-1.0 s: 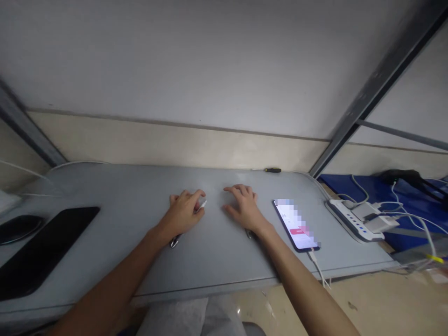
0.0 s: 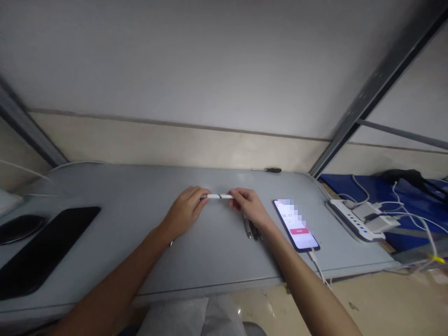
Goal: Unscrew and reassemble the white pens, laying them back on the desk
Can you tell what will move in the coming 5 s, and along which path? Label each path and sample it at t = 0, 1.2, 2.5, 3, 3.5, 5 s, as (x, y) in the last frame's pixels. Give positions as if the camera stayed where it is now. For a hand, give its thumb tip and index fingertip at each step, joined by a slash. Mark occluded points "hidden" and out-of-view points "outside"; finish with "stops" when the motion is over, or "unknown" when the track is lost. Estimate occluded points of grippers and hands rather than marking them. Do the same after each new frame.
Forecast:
left hand: (208, 199)/(211, 198) (203, 197)/(203, 206) (207, 199)/(208, 203) (207, 199)/(208, 203) (208, 200)/(209, 204) (203, 197)/(210, 196)
right hand: (231, 190)/(230, 205) (228, 194)/(229, 207) (229, 197)/(227, 198) (229, 200)/(227, 198) (230, 204)/(228, 203) (237, 196)/(232, 194)

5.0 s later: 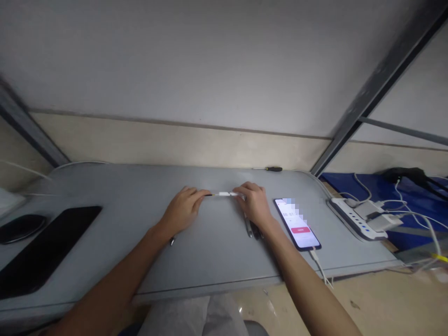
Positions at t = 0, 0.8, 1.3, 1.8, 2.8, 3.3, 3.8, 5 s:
white pen with gray grip: (221, 194) (219, 198) (219, 199) (218, 196) (218, 197) (218, 196) (216, 198) (240, 200)
right hand: (238, 195)/(232, 193) (228, 201)/(225, 197) (227, 201)/(224, 202) (228, 200)/(228, 201) (228, 196)/(230, 203) (226, 201)/(228, 197) (227, 197)/(228, 206) (241, 183)/(239, 175)

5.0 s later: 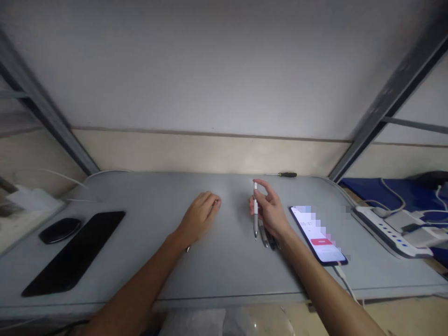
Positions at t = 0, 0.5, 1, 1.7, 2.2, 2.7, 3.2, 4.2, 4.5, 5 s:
white pen with gray grip: (255, 208) (257, 211) (255, 212) (252, 214) (256, 231) stops
white pen with gray grip: (188, 248) (188, 248) (188, 248) (188, 248) (188, 248) (205, 211) (228, 213) (231, 196) (230, 200) (227, 207)
left hand: (219, 203)/(221, 207) (206, 201)/(207, 200) (204, 202)/(206, 199) (205, 203)/(207, 203) (204, 205)/(204, 201) (207, 210)/(210, 208) (229, 215)/(233, 215) (217, 201)/(216, 199) (217, 203)/(223, 202) (208, 208)/(214, 214)
right hand: (254, 190)/(252, 182) (255, 190)/(252, 183) (252, 193)/(255, 181) (247, 210)/(247, 202) (249, 209)/(247, 202) (247, 206)/(246, 197) (235, 208)/(236, 218) (256, 187)/(251, 201) (245, 196)/(247, 211) (240, 203)/(247, 218)

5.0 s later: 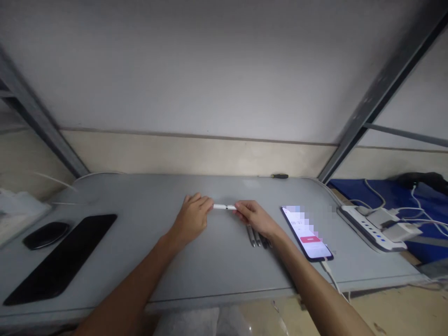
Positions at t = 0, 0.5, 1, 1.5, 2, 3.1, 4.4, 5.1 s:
white pen with gray grip: (221, 206) (223, 202) (222, 205) (224, 204) (224, 203) (230, 203) (224, 206) (223, 206)
left hand: (203, 209)/(209, 215) (208, 206)/(211, 213) (211, 205)/(214, 211) (214, 205)/(218, 208) (213, 205)/(217, 208) (213, 204)/(219, 203) (216, 206)/(218, 209) (214, 206)/(216, 209)
right hand: (234, 203)/(241, 218) (234, 207)/(232, 202) (237, 204)/(236, 212) (236, 205)/(234, 203) (235, 206)/(233, 200) (250, 203)/(247, 201) (235, 205)/(234, 212) (231, 212)/(232, 202)

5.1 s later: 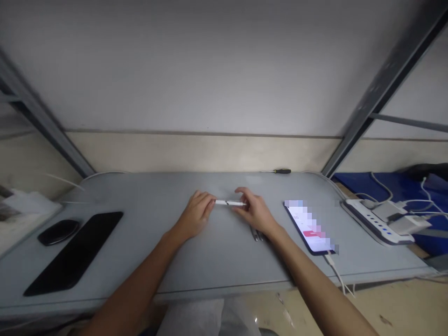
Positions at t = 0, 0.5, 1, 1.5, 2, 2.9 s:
white pen with gray grip: (224, 203) (224, 204) (224, 204) (258, 204) (259, 204) (246, 216)
right hand: (233, 208)/(234, 199) (236, 201)/(235, 207) (232, 204)/(235, 217) (258, 182)/(259, 180) (259, 182)/(258, 178) (239, 204)/(237, 192)

